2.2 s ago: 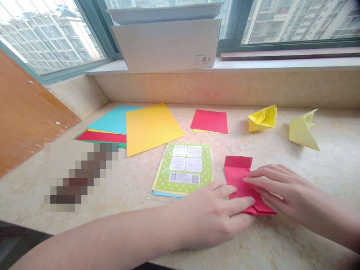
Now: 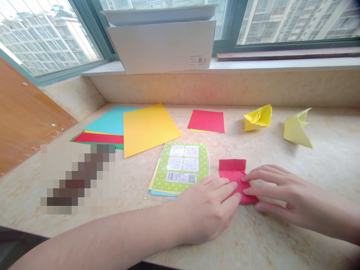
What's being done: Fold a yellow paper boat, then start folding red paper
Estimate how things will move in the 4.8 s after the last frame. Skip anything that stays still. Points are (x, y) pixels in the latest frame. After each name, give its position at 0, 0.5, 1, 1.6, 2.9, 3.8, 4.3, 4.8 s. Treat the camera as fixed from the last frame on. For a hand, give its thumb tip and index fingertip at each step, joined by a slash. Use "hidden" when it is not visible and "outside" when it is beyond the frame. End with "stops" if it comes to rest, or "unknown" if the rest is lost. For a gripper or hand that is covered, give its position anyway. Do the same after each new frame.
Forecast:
partly folded red paper: (236, 180) (234, 179) (234, 197) (231, 212) (247, 210) (240, 182) (234, 177) (234, 184)
left hand: (235, 214)/(241, 197) (238, 209)/(248, 197) (233, 174)/(235, 175) (246, 204)/(239, 187) (246, 211)/(248, 212) (236, 194)/(232, 156) (234, 186)/(239, 168) (239, 198)/(234, 163)
right hand: (259, 207)/(244, 200) (261, 194)/(249, 192) (261, 190)/(247, 180) (262, 209)/(247, 208) (269, 213)/(255, 213) (270, 198)/(251, 200) (260, 202)/(242, 196) (269, 216)/(247, 214)

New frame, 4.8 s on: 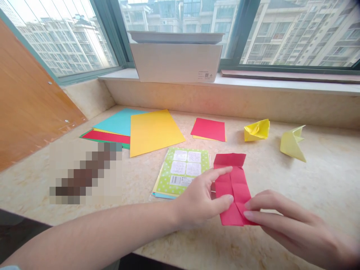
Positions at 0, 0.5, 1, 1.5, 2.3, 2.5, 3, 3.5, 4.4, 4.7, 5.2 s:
partly folded red paper: (233, 188) (233, 184) (235, 183) (255, 203) (247, 215) (246, 216) (243, 215) (233, 192) (235, 196) (232, 191) (232, 189)
left hand: (237, 201)/(234, 169) (236, 197)/(232, 165) (234, 193)/(240, 173) (245, 242)/(261, 229) (246, 244)/(234, 210) (239, 230)/(231, 211) (224, 201)/(228, 200) (227, 200)/(230, 197) (237, 223)/(230, 216) (233, 216)/(229, 216) (228, 210)/(226, 211)
right hand: (264, 222)/(244, 216) (255, 188)/(247, 188) (244, 179)/(239, 186) (251, 186)/(250, 198) (247, 198)/(240, 199) (246, 200)/(241, 202) (251, 204)/(244, 207) (246, 194)/(236, 192) (256, 238)/(247, 228) (251, 215)/(237, 213) (242, 202)/(235, 204)

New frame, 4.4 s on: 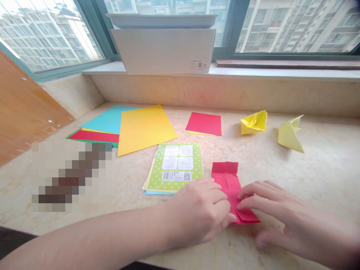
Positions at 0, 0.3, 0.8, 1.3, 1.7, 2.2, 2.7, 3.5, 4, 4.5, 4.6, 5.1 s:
partly folded red paper: (231, 192) (228, 187) (228, 184) (228, 183) (229, 183) (231, 185) (230, 185) (231, 192) (229, 191) (230, 188) (230, 188) (232, 195)
left hand: (233, 220)/(226, 212) (229, 214)/(225, 213) (223, 207)/(222, 208) (227, 209)/(231, 196) (226, 209)/(231, 196) (222, 205)/(226, 207) (224, 208)/(223, 212) (226, 214)/(224, 213) (239, 237)/(229, 214) (248, 254)/(237, 212) (247, 253)/(234, 213) (247, 258)/(227, 221)
right hand: (252, 234)/(243, 224) (247, 211)/(233, 209) (238, 197)/(231, 199) (238, 202)/(227, 194) (243, 200)/(231, 200) (243, 205)/(236, 206) (243, 208)/(238, 210) (244, 219)/(245, 226) (246, 216)/(242, 221) (245, 212)/(244, 216) (246, 210)/(244, 215) (248, 203)/(249, 211)

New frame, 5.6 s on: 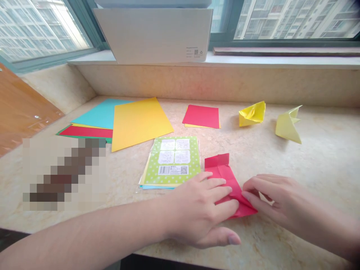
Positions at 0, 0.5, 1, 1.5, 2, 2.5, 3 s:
right hand: (244, 195)/(251, 205) (240, 194)/(248, 205) (241, 195)/(250, 205) (242, 199)/(249, 209) (237, 209)/(242, 212) (239, 204)/(241, 211) (241, 207)/(241, 219)

